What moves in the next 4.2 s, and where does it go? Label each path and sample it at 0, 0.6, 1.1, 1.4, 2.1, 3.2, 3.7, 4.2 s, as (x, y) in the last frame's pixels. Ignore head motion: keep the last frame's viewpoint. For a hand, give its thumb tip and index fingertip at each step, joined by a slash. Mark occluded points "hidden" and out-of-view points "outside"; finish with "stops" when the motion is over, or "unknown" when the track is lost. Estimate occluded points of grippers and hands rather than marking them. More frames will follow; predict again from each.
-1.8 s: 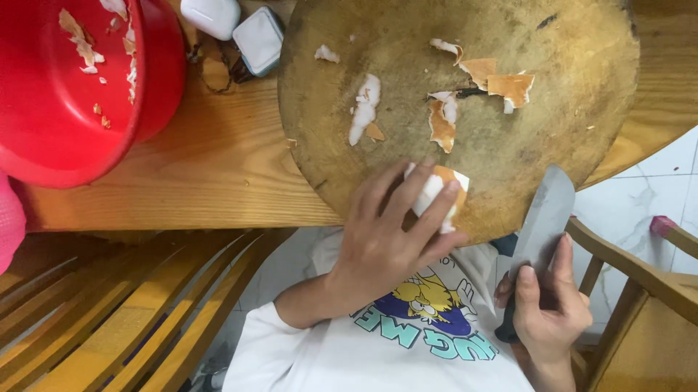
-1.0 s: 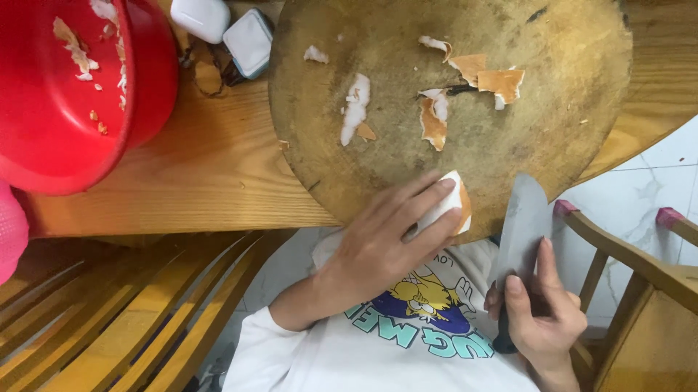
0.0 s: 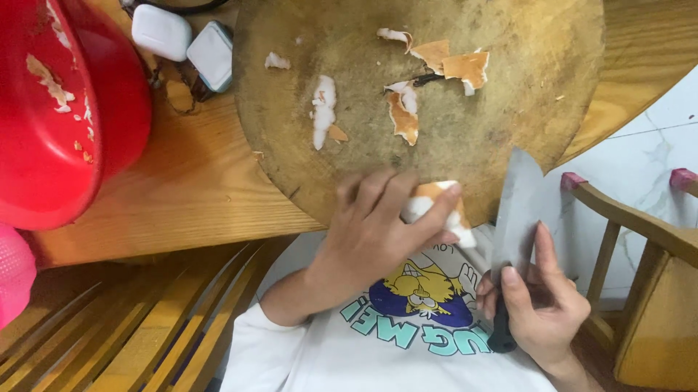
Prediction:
kitchen knife with black handle: (515, 237) (501, 251) (499, 263) (502, 266) (500, 274) (502, 288) (502, 288) (500, 294)
chunk of white coconut meat: (438, 211) (443, 223) stops
left hand: (459, 241)/(455, 189) (466, 240)/(431, 215) (454, 247)/(444, 233) (454, 249)/(444, 233) (456, 249)/(443, 234) (453, 252)/(440, 240) stops
right hand: (507, 273)/(547, 229) (500, 288)/(522, 237) (501, 304)/(520, 251) (505, 310)/(524, 255) (509, 316)/(520, 259) (517, 333)/(530, 279) (517, 335)/(529, 284) (518, 343)/(526, 284)

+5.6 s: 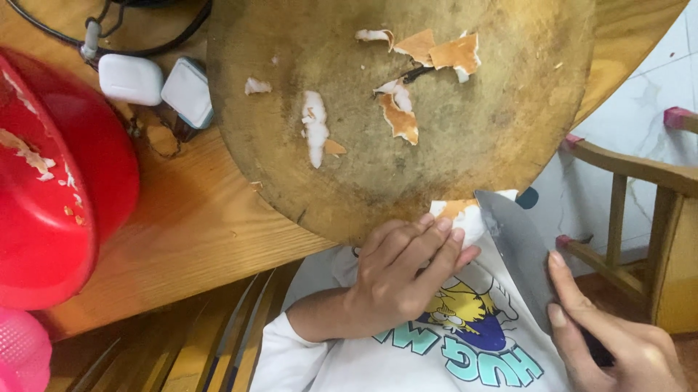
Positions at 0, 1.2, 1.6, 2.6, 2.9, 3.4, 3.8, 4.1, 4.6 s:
kitchen knife with black handle: (529, 272) (533, 267) (529, 260) (525, 255) (521, 251) (505, 240) (501, 236) (497, 231) (504, 246)
left hand: (477, 245)/(461, 236) (471, 247)/(453, 241) (467, 250)/(454, 243) (455, 246)/(449, 238) (451, 246)/(447, 235) (447, 246)/(447, 237) (447, 248)/(447, 235) (448, 248)/(447, 236) (439, 247)/(445, 236)
right hand: (559, 314)/(556, 257) (565, 305)/(560, 249) (558, 296)/(553, 240) (554, 297)/(547, 241) (546, 293)/(542, 243) (528, 280)/(530, 228) (523, 277)/(524, 227) (519, 274)/(521, 223) (526, 284)/(526, 237)

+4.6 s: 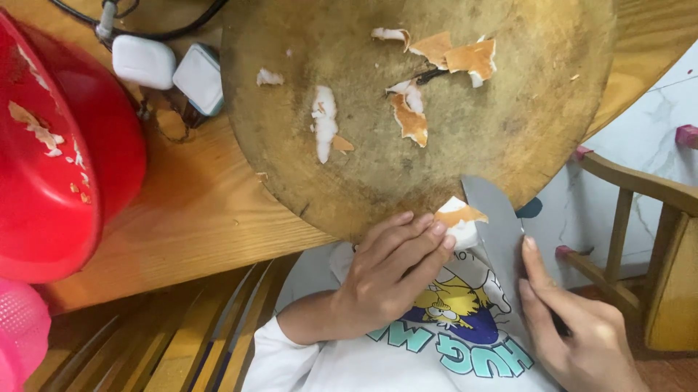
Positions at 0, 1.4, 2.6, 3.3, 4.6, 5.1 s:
kitchen knife with black handle: (507, 254) (500, 242) (500, 252) (482, 244) (468, 253) (543, 226)
left hand: (443, 250)/(449, 239) (450, 254)/(453, 243) (441, 259)/(452, 251) (441, 257)/(446, 253) (443, 251)/(415, 235) (335, 137)/(349, 102)
right hand: (527, 293)/(530, 246) (519, 287)/(521, 232) (521, 299)/(522, 247) (506, 292)/(503, 232) (487, 286)/(497, 263) (529, 262)/(571, 221)

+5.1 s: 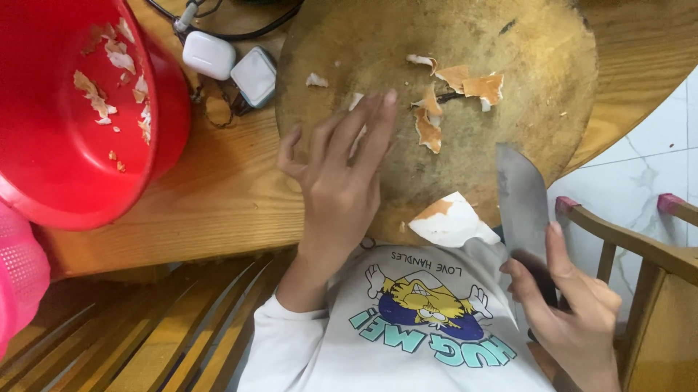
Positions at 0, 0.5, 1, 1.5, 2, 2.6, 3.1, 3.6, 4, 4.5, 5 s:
kitchen knife with black handle: (528, 234) (529, 230) (532, 227) (496, 248) (477, 193) (399, 142) (507, 152) (517, 230) (522, 229) (508, 230) (507, 229)
chunk of white coconut meat: (452, 221) (452, 221) (457, 223) (320, 159) (273, 200) (251, 214) (395, 206) (392, 202) (393, 204) (394, 203) (402, 207)
long white coconut strip: (356, 107) (356, 107) (356, 107) (356, 107) (356, 107) (366, 83) (429, 42) (437, 44) stops
broad brown coconut peel: (483, 88) (483, 88) (483, 88) (483, 88) (483, 88) (483, 88) (496, 81) (525, 75) stops
elongated brown coconut peel: (429, 127) (429, 127) (429, 127) (429, 127) (425, 123) (440, 113) (471, 103) (482, 93) stops
left hand: (369, 129)/(389, 99) (429, 228)/(421, 217) (489, 246)/(493, 232) (300, 169)/(275, 169) (263, 210)/(241, 226) (247, 250)/(222, 257) (397, 240)/(384, 236) (381, 234)/(361, 215) (385, 196)/(372, 171) (406, 202)/(376, 172) (418, 230)/(398, 191)
right hand: (514, 266)/(551, 229) (525, 259)/(553, 217) (528, 253)/(554, 208) (498, 284)/(510, 235) (509, 231)/(494, 186) (461, 198)/(414, 137) (530, 196)/(525, 146) (526, 262)/(535, 217) (528, 255)/(543, 206) (516, 251)/(525, 204) (513, 248)/(522, 202)

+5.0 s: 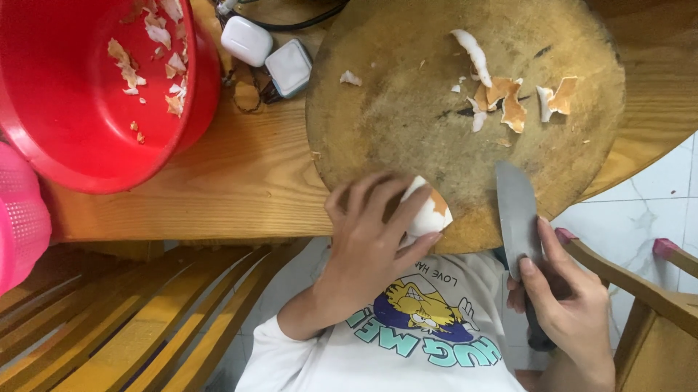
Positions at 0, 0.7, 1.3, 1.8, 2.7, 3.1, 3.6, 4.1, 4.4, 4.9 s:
kitchen knife with black handle: (521, 245) (519, 243) (511, 253) (506, 251) (507, 248) (505, 254) (513, 251) (505, 244) stops
chunk of white coconut meat: (425, 208) (440, 214) (465, 232) (464, 235) (459, 234) stops
left hand: (439, 232)/(426, 191) (452, 240)/(435, 199) (472, 255)/(473, 232) (474, 262)/(461, 233) (464, 257)/(462, 231) stops
right hand: (526, 264)/(539, 220) (522, 262)/(538, 223) (512, 279)/(532, 244) (512, 278)/(528, 244) (510, 271)/(529, 244) (509, 276)/(527, 247) (514, 273)/(534, 247) (509, 267)/(528, 240) stops

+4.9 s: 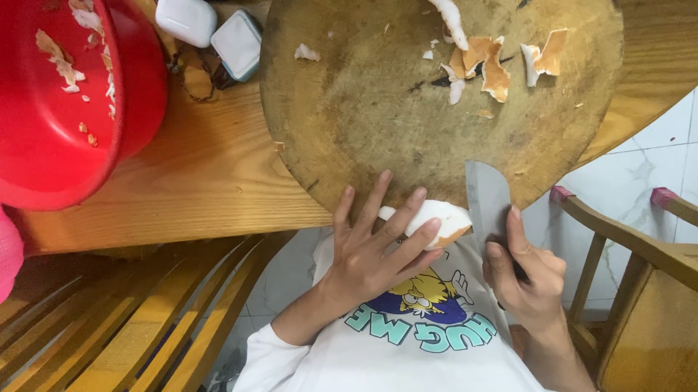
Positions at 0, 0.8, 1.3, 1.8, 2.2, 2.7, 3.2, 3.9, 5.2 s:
kitchen knife with black handle: (492, 221) (485, 231) (480, 237) (475, 247) (475, 245) (474, 252) (471, 247) stops
chunk of white coconut meat: (435, 222) (431, 222) (427, 221) (425, 221) stops
left hand: (444, 247)/(438, 221) (437, 248)/(438, 220) (436, 244)/(437, 221) (437, 243)/(439, 219) (436, 247)/(437, 218) (427, 245)/(435, 219) (426, 245)/(436, 221) (431, 248)/(437, 218) (433, 251)/(426, 200)
right hand: (495, 245)/(515, 216) (490, 251)/(506, 221) (487, 256)/(501, 228) (484, 268)/(498, 240) (482, 271)/(496, 240) (481, 274)/(495, 245) (474, 262)/(490, 234) (470, 269)/(488, 242) (471, 269)/(486, 240)

